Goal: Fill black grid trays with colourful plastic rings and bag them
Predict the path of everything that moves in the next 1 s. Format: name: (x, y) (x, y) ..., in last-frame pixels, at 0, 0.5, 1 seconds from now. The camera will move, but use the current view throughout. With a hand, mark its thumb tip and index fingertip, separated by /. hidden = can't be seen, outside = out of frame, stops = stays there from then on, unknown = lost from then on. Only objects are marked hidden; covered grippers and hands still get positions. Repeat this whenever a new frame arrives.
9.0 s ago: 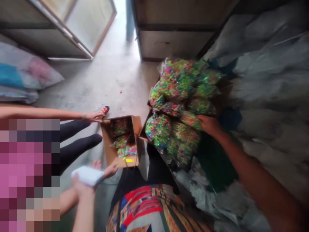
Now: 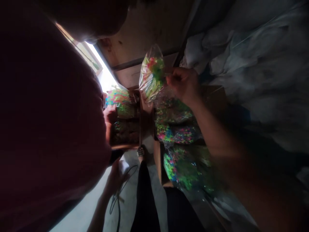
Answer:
white handheld device: (123, 167) (125, 170) (127, 172)
clear bag of colourful plastic rings: (153, 76) (162, 90) (182, 85)
left hand: (127, 173)/(120, 158) (129, 176)/(122, 162) (131, 179)/(125, 164)
right hand: (164, 78)/(167, 82) (177, 87)/(184, 96) (203, 83)/(205, 93)

